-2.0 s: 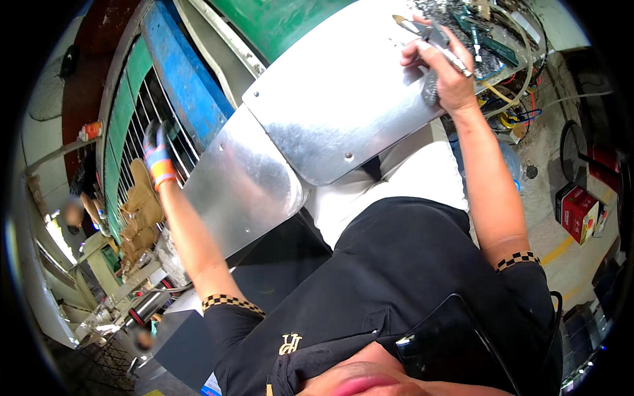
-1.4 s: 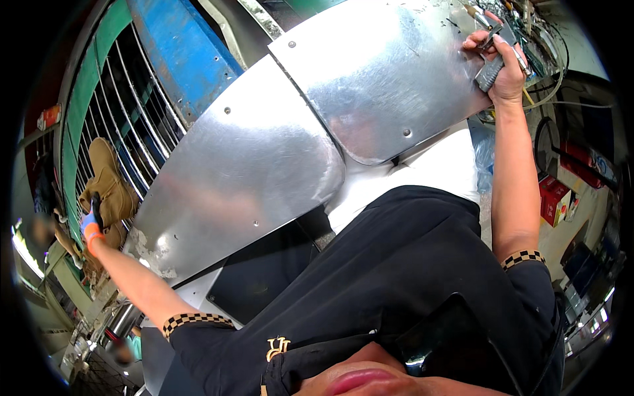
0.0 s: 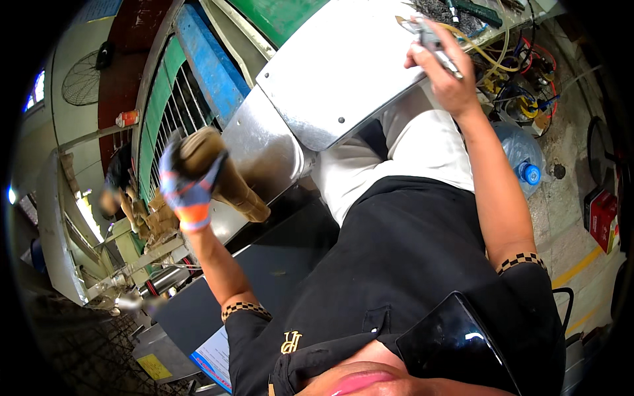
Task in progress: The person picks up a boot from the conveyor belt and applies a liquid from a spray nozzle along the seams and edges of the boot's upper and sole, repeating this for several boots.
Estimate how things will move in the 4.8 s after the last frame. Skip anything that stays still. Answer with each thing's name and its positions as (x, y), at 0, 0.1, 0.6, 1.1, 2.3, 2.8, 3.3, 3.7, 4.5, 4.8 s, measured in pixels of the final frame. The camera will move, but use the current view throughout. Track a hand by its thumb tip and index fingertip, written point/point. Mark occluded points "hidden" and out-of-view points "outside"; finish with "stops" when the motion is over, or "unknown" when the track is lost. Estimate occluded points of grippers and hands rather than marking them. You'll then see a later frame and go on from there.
metal spray gun with yellow hose: (430, 40) (455, 35) (306, 77) (250, 75) (325, 121) (299, 122) (305, 139) (317, 141) (362, 123) (372, 97)
tan suede boot: (218, 173) (209, 185) (215, 134) (213, 126) (239, 147) (239, 158) (253, 154) (256, 139) (259, 139) (267, 138)
left hand: (213, 153)/(175, 135) (173, 174)/(132, 168) (159, 121)/(135, 93) (154, 105)/(148, 73) (164, 152)/(184, 121) (217, 209)/(228, 195) (257, 218)/(281, 205) (268, 197)/(304, 180) (294, 156)/(355, 144) (297, 120)/(381, 112)
right hand: (416, 45)/(409, 20) (439, 39)/(436, 16) (291, 104)/(258, 67) (240, 93)/(216, 70) (320, 134)/(306, 112) (291, 132)/(283, 112) (302, 148)/(290, 124) (313, 151)/(298, 129) (355, 139)/(342, 124) (360, 117)/(350, 100)

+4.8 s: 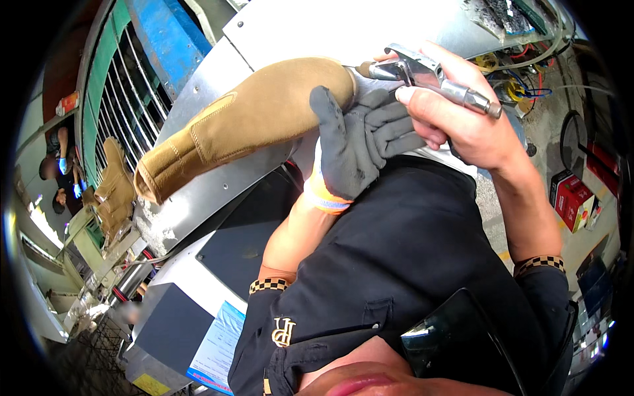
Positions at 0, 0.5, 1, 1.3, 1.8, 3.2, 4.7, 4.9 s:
metal spray gun with yellow hose: (421, 75) (394, 130) (374, 60) (361, 39) (355, 126) outside outside outside
tan suede boot: (253, 114) (251, 125) (245, 128) (248, 135) (248, 134) hidden hidden hidden
tan suede boot: (116, 183) (116, 183) (116, 183) (116, 183) (116, 183) (116, 183) (190, 172) (200, 169)
left hand: (303, 89)/(408, 88) (336, 80)/(380, 68) (181, 197)/(149, 169) (187, 191)/(179, 166) (185, 192)/(173, 164) (144, 145)/(131, 144) (219, 235)/(206, 228) (211, 146)/(157, 118)
right hand: (405, 98)/(382, 69) (387, 133)/(379, 90) (362, 76)/(350, 56) (345, 58)/(342, 54) (350, 134)/(340, 88) outside outside outside

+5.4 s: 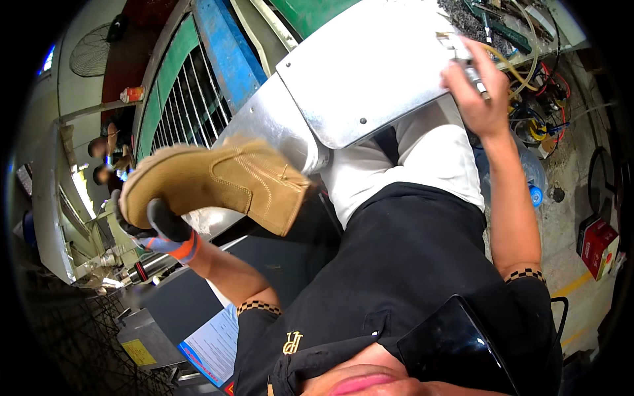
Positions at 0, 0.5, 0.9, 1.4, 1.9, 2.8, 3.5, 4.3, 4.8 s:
metal spray gun with yellow hose: (463, 57) (286, 73) (269, 66) (329, 102) (348, 108) (337, 111) (324, 125) (335, 134) (379, 132)
tan suede boot: (223, 183) (243, 123) (240, 113) (254, 105) (254, 112) (247, 129) (254, 148) (276, 130) (285, 124)
left hand: (157, 193)/(126, 178) (185, 103)/(151, 70) (172, 84)/(164, 49) (167, 84)/(188, 48) (165, 86)/(195, 57) (183, 134)/(207, 117) (231, 205)/(244, 192) (284, 191)/(323, 184) (305, 164)/(352, 159)
right hand: (454, 65)/(452, 38) (277, 96)/(225, 53) (259, 85)/(230, 54) (321, 116)/(300, 89) (344, 124)/(323, 100) (328, 124)/(324, 104) (316, 133)/(307, 112) (331, 143)/(319, 116) (371, 146)/(359, 127)

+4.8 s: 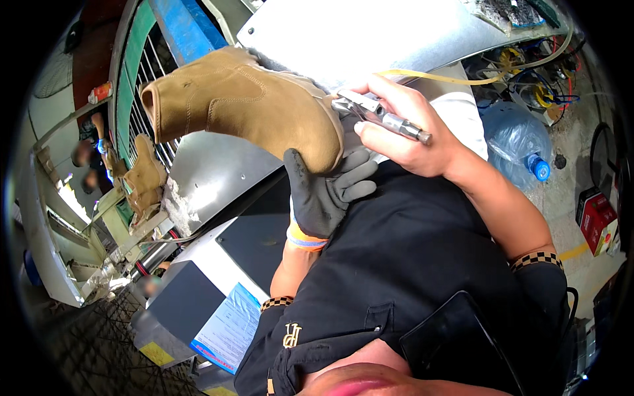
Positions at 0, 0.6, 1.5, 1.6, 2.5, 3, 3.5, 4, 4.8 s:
metal spray gun with yellow hose: (374, 110) (414, 78) (389, 124) (391, 96) outside outside outside outside outside
tan suede boot: (253, 107) (262, 114) (261, 127) (261, 127) (230, 42) outside stops
left hand: (284, 151)/(342, 135) (293, 91)/(408, 85) (226, 224)/(223, 165) (175, 204)/(149, 165) (142, 44)/(152, 21) unknown
right hand: (365, 129)/(348, 103) (392, 100)/(374, 70) (385, 140)/(376, 87) (385, 108)/(374, 67) outside outside outside outside outside

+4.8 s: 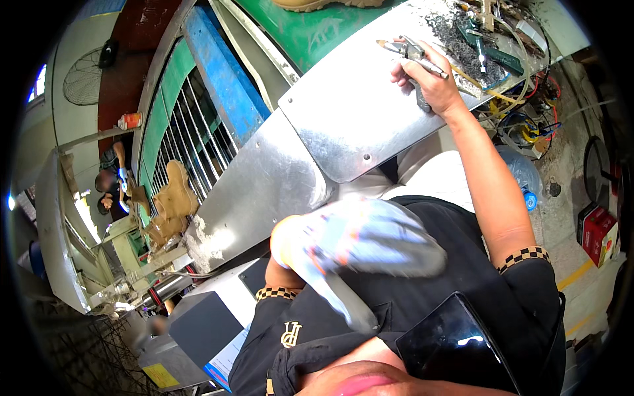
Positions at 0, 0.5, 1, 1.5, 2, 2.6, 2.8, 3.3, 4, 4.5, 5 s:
metal spray gun with yellow hose: (415, 55) (410, 54) (416, 52) (420, 52) (410, 48) (405, 51) (417, 88) (414, 128) (289, 139) (331, 164) (349, 161)
tan suede boot: (175, 196) (175, 196) (175, 196) (173, 197) (172, 186) (256, 192) (259, 191) (267, 181) (254, 170) stops
left hand: (333, 281)/(367, 192) (242, 212)/(311, 85) (159, 150)/(159, 126) (157, 204)/(147, 217) (176, 201)/(174, 210) (287, 180)/(266, 139) (281, 163)/(269, 135) (187, 189)/(149, 162) (176, 151)/(159, 110) (163, 145)/(165, 113) (170, 161)/(185, 128)
right hand: (405, 62)/(394, 45) (400, 60)/(389, 44) (408, 57)/(398, 41) (411, 56)/(402, 37) (405, 53)/(395, 37) (396, 56)/(386, 41) (406, 89)/(403, 66) (406, 139)/(392, 111) (283, 152)/(252, 127) (328, 179)/(306, 152) (346, 176)/(331, 151)

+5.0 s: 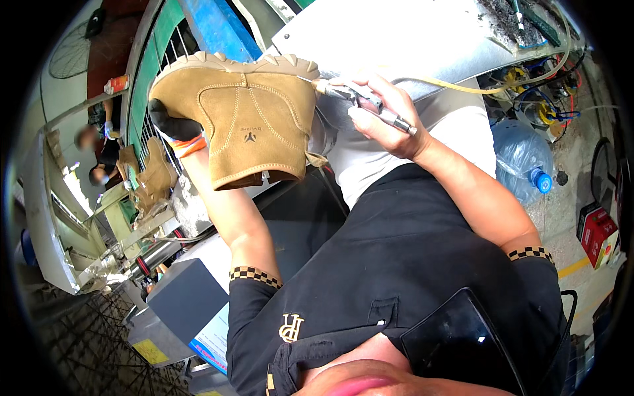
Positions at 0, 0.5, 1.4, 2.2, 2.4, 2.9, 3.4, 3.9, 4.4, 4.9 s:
metal spray gun with yellow hose: (362, 100) (338, 95) (329, 113) (401, 97) (408, 94) (388, 146) (394, 83) outside outside outside
tan suede boot: (248, 114) (245, 115) (261, 115) (273, 116) (275, 111) (273, 116) (267, 108) (257, 110) outside outside
left hand: (153, 106)/(173, 70) (190, 139)/(202, 113) (277, 176)/(315, 159) (305, 126)/(375, 116) (308, 103)/(391, 97) (321, 86)/(370, 90) (169, 150)/(148, 134) (186, 126)/(197, 107) outside (275, 83)/(270, 72)
right hand: (357, 118)/(341, 88) (330, 109)/(320, 82) (320, 127)/(310, 103) (390, 114)/(374, 97) (396, 112)/(380, 88) (386, 150)/(375, 110) (383, 102)/(370, 76) outside outside outside

